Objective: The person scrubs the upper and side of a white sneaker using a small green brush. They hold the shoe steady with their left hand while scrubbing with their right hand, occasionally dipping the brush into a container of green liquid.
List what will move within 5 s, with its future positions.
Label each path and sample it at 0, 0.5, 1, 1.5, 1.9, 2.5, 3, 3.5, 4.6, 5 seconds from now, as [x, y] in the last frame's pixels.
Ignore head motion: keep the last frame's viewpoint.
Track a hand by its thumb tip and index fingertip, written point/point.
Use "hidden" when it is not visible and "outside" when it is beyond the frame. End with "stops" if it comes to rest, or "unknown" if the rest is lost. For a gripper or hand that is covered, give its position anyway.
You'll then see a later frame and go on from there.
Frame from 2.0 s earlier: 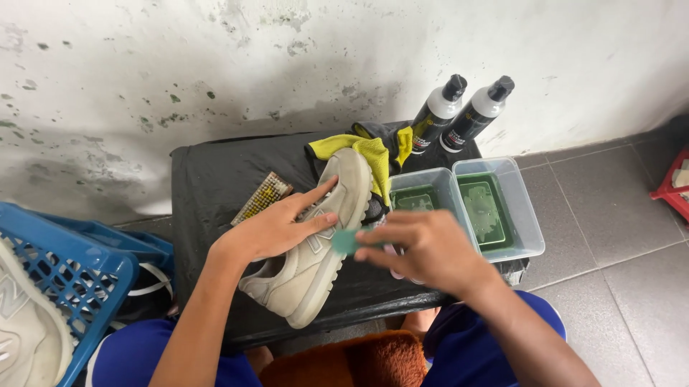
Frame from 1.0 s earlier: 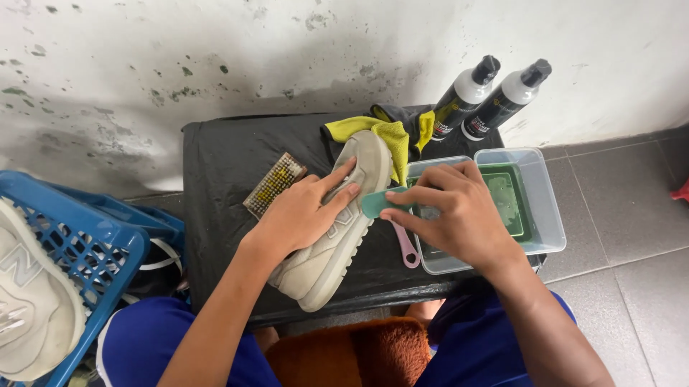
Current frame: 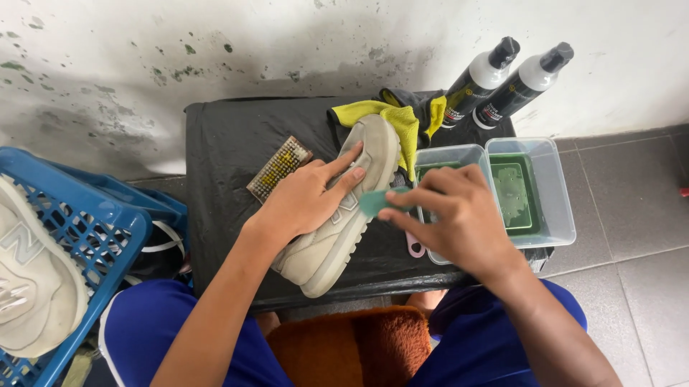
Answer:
small green brush: [389, 200] [387, 201] [386, 194] [402, 174] [404, 175] [401, 178] [414, 142] [414, 135] [409, 143] [410, 152]
right hand: [382, 227]/[387, 210] [384, 210]/[393, 193] [383, 218]/[389, 202] [398, 189]/[409, 173] [402, 184]/[411, 169] [400, 182]/[407, 168] [407, 156]/[420, 143] [402, 152]/[413, 143] [404, 146]/[411, 136] [405, 156]/[412, 148]

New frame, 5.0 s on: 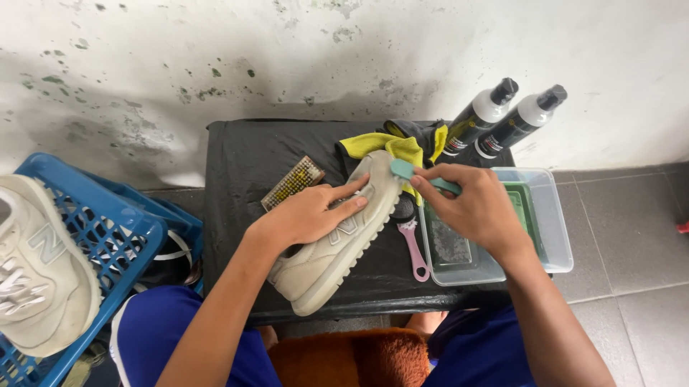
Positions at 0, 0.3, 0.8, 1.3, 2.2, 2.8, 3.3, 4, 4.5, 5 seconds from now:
small green brush: [418, 175] [418, 178] [420, 174] [409, 195] [401, 206] [406, 196] [404, 198] [419, 168] [419, 165] [421, 173]
right hand: [414, 179]/[420, 172] [412, 183]/[419, 173] [412, 186]/[418, 176] [403, 204]/[407, 187] [400, 211]/[406, 196] [403, 206]/[409, 191] [401, 212]/[403, 196] [415, 175]/[423, 164] [415, 174]/[421, 163] [415, 180]/[420, 169]

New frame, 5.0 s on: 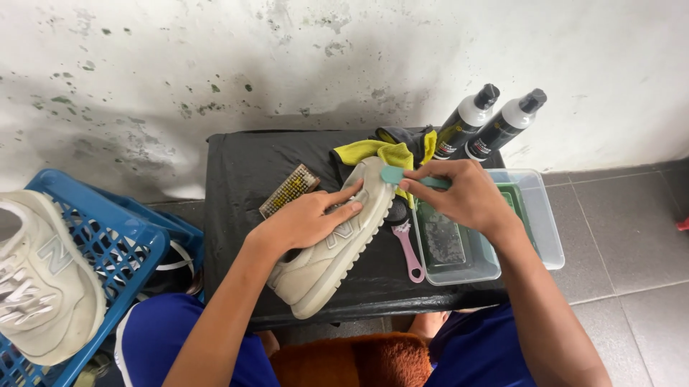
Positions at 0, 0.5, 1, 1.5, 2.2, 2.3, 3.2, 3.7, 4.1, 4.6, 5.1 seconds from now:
small green brush: [409, 177] [408, 166] [410, 168] [395, 204] [381, 231] [392, 217] [397, 221] [371, 253] [392, 229] [367, 263] [396, 222]
right hand: [404, 183]/[408, 173] [403, 178]/[410, 171] [399, 178]/[409, 168] [388, 215]/[394, 201] [374, 249]/[377, 235] [384, 232]/[393, 219] [386, 242]/[392, 230] [369, 271]/[372, 255] [381, 251]/[385, 236] [366, 277]/[369, 261] [389, 236]/[396, 222]

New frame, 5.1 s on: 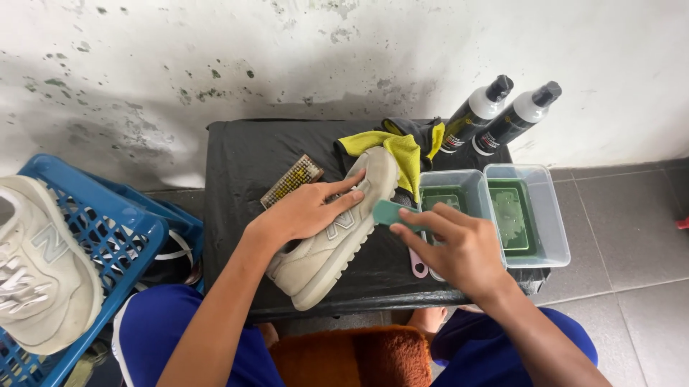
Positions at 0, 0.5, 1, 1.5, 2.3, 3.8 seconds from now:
small green brush: [403, 216] [391, 221] [412, 184] [414, 168] [417, 164] [389, 219]
right hand: [395, 230]/[403, 216] [388, 234]/[392, 218] [407, 192]/[412, 175] [408, 169]/[421, 162] [412, 171]/[419, 171] [387, 229]/[395, 218]

